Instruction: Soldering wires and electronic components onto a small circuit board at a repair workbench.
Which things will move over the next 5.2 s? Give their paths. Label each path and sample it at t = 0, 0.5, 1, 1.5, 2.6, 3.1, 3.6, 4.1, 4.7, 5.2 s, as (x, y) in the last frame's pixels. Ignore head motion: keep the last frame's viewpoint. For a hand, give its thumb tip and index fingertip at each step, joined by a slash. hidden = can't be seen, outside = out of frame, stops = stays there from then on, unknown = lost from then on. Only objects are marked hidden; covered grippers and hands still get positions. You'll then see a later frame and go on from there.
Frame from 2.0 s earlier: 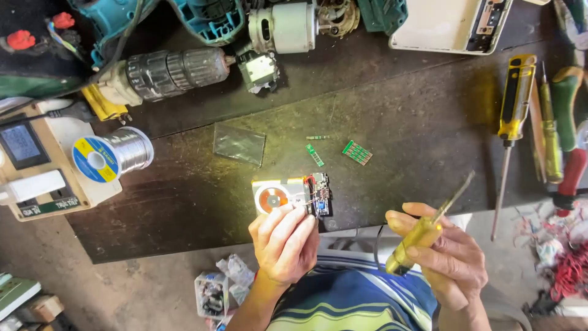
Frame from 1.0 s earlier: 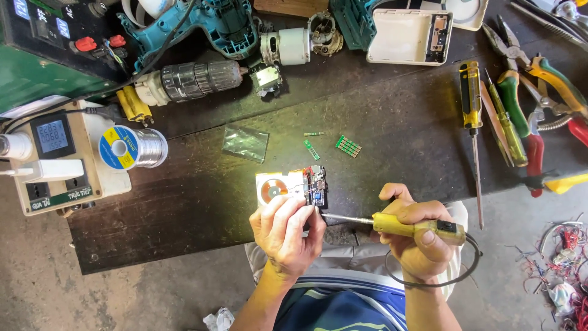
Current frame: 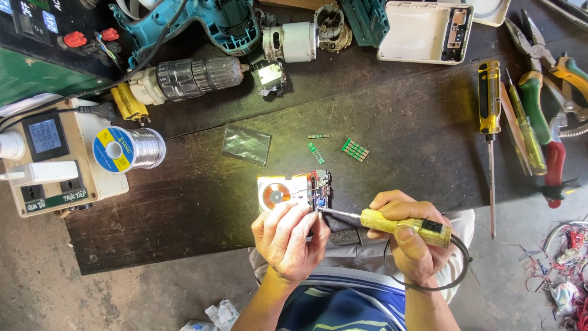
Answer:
yellow-handled soldering iron: (390, 222) (389, 223) (389, 223) (389, 224) (387, 235) stops
right hand: (403, 228)/(389, 214) (403, 229)/(389, 216) (403, 230)/(388, 215) (402, 229)/(387, 217) (395, 246)/(385, 232) (394, 252)/(382, 235) stops

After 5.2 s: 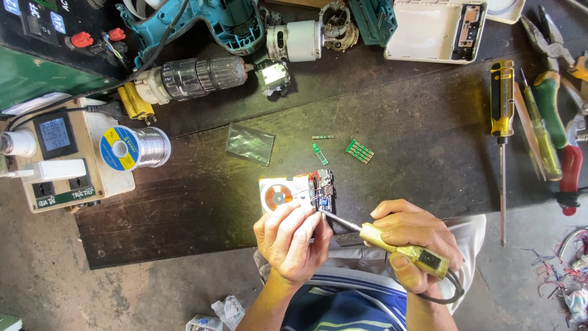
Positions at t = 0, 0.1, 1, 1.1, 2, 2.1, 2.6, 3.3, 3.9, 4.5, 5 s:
right hand: (396, 258)/(383, 240) (400, 259)/(386, 239) (405, 250)/(394, 234) (404, 247)/(392, 231) stops

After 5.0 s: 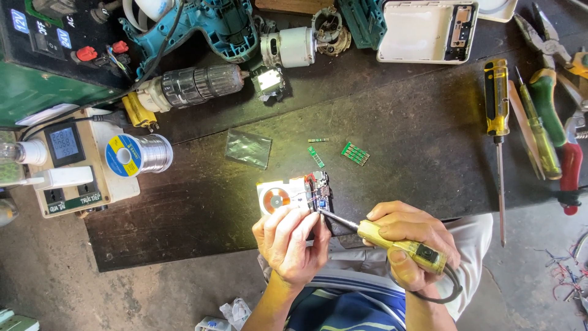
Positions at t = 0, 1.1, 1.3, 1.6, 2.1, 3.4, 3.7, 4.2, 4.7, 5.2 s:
yellow-handled soldering iron: (386, 240) (385, 239) (396, 241) (393, 243) (389, 239) (400, 241) (400, 223) (358, 214) (366, 207) (382, 214)
battery pack with copper coil and circuit board: (294, 195) (294, 196) (295, 196) (296, 196) (296, 197) (296, 198) (300, 201) (303, 203) stops
left hand: (322, 217)/(318, 214) (318, 218)/(315, 217) (317, 217)/(314, 217) (320, 221)/(314, 217) (321, 220)/(315, 218) (315, 224)/(313, 219) (318, 229)/(316, 224) (311, 236)/(317, 232) (304, 241)/(317, 245) (295, 232)/(294, 210)
right hand: (395, 249)/(384, 233) (395, 249)/(382, 234) (407, 253)/(396, 238) (405, 257)/(393, 241) (400, 248)/(388, 235) (417, 250)/(401, 235) (403, 251)/(411, 233) (328, 234)/(359, 231) (333, 221)/(366, 220) (341, 232)/(383, 228)

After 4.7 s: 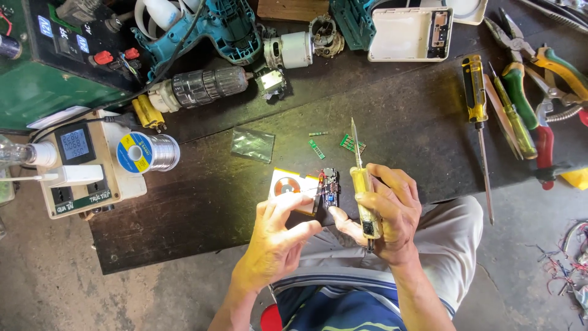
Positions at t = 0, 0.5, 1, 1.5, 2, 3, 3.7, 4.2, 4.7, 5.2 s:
yellow-handled soldering iron: (363, 188) (377, 193) (342, 182) (338, 175) (335, 173) (401, 219) (344, 192) (342, 188) (382, 201) (412, 220)
battery pack with copper coil and circuit board: (304, 191) (305, 193) (304, 196) (299, 202) (298, 202) (314, 199) (321, 198) (319, 197) (317, 200) (313, 200)
left hand: (307, 226)/(319, 230) (298, 217)/(297, 194) (287, 214)/(281, 194) (280, 222)/(279, 202) (278, 222)/(276, 200) (309, 186)/(317, 177) (318, 186)/(322, 182) (315, 188)/(319, 189) (313, 190)/(316, 189) (317, 211)/(321, 188)
right hand: (333, 205)/(364, 199) (341, 214)/(379, 205) (322, 222)/(339, 187) (329, 221)/(338, 179) (323, 222)/(331, 178) (407, 248)/(406, 226) (348, 208)/(339, 199) (344, 206)/(332, 193) (373, 221)/(388, 210) (426, 244)/(407, 236)

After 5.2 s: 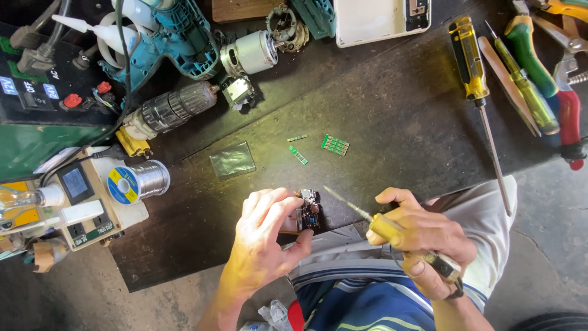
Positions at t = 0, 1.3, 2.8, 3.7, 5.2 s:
yellow-handled soldering iron: (397, 235) (367, 238) stops
left hand: (304, 224)/(301, 203) (308, 223)/(301, 203) (313, 226)/(297, 186) stops
right hand: (410, 265)/(395, 252) (365, 239)/(351, 233) stops

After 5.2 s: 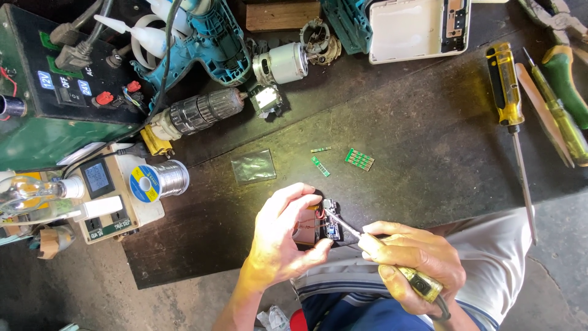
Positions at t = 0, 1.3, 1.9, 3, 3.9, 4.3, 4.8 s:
battery pack with copper coil and circuit board: (311, 225) (311, 225) (311, 224) (311, 225) (322, 226) stops
left hand: (329, 239)/(318, 199) (328, 239)/(319, 199) (328, 240)/(320, 199) (323, 235)/(314, 208) (319, 215)/(322, 213) stops
right hand: (385, 255)/(373, 251) (386, 257)/(372, 250) (387, 260)/(372, 249) (398, 261)/(385, 252) (390, 256)/(378, 250) stops

